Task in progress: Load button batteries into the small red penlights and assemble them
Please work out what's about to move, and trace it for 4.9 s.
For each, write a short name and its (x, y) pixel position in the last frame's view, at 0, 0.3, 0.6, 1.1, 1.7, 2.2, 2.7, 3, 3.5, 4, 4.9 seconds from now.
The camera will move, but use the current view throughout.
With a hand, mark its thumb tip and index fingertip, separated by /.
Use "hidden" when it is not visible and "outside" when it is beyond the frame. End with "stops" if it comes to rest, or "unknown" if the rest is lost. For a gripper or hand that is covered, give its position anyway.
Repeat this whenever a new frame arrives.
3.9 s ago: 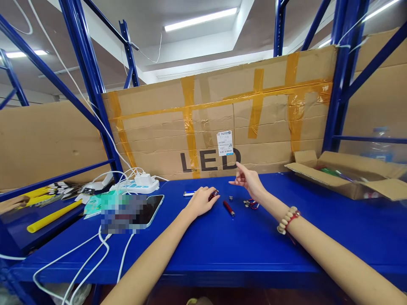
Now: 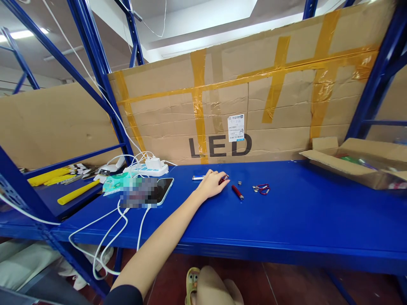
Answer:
small red penlight barrel: (223, 180) (222, 180) (221, 178) (219, 176) (217, 176) (217, 176) (219, 176) (219, 176) (218, 177) (219, 172) (222, 174)
silver button battery: (240, 182) (240, 182) (240, 182) hidden hidden hidden (237, 180) (231, 172) (228, 166) (225, 166) (226, 172)
left hand: (229, 181)/(226, 179) (230, 180)/(225, 180) (229, 179)/(224, 180) (227, 177)/(221, 178) (225, 177)/(220, 178) (224, 177)/(219, 179) (226, 178)/(220, 180) (226, 178)/(220, 180) (226, 179)/(220, 180) (223, 174)/(221, 177) (225, 175)/(226, 178)

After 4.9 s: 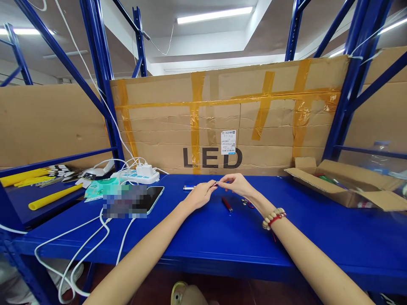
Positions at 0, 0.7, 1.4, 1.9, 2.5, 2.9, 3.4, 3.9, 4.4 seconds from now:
left hand: (216, 187)/(216, 189) (215, 183)/(220, 181) (214, 185)/(218, 184) (214, 189)/(216, 189) stops

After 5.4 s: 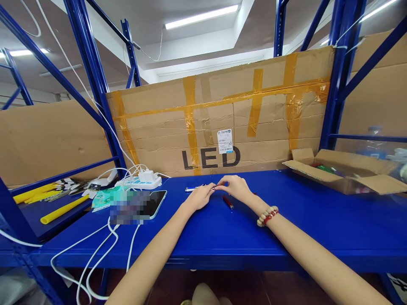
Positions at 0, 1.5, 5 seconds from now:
small red penlight barrel: (212, 189) (212, 189) (199, 201)
left hand: (215, 190)/(216, 190) (215, 191)/(216, 191) (200, 205)/(202, 200)

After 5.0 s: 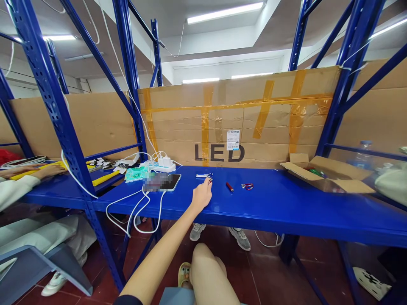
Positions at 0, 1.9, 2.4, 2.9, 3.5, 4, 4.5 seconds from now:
small red penlight barrel: (209, 181) (209, 182) (209, 181) (212, 183) (218, 172) (225, 174) (224, 174)
left hand: (210, 183)/(211, 181) (210, 183)/(211, 181) (210, 183)/(211, 181) (213, 185)/(214, 183) (222, 172)/(223, 174) (225, 175)/(228, 177) (225, 175)/(226, 177)

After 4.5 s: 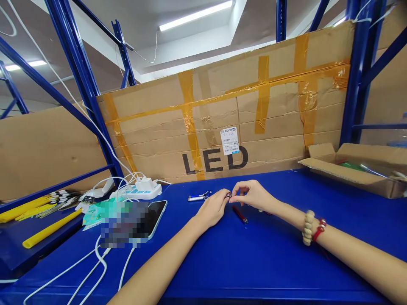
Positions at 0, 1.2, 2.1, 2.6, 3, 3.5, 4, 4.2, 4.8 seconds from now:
small red penlight barrel: (227, 196) (226, 194) (229, 195) (233, 204) (231, 203) (229, 199) (229, 196) (228, 194) (231, 199)
left hand: (228, 198)/(231, 199) (228, 197)/(230, 197) (229, 198)/(231, 196) (233, 207)/(236, 204) (232, 207)/(235, 204) (230, 202)/(232, 198) (230, 199)/(234, 196) (229, 197)/(232, 194) (230, 202)/(235, 198)
right hand: (228, 201)/(234, 199) (228, 192)/(232, 195) (231, 191)/(233, 196) (236, 204)/(241, 207) (234, 200)/(241, 209) (228, 196)/(239, 209) (231, 191)/(236, 196) (232, 195)/(234, 191) (235, 196)/(235, 197)

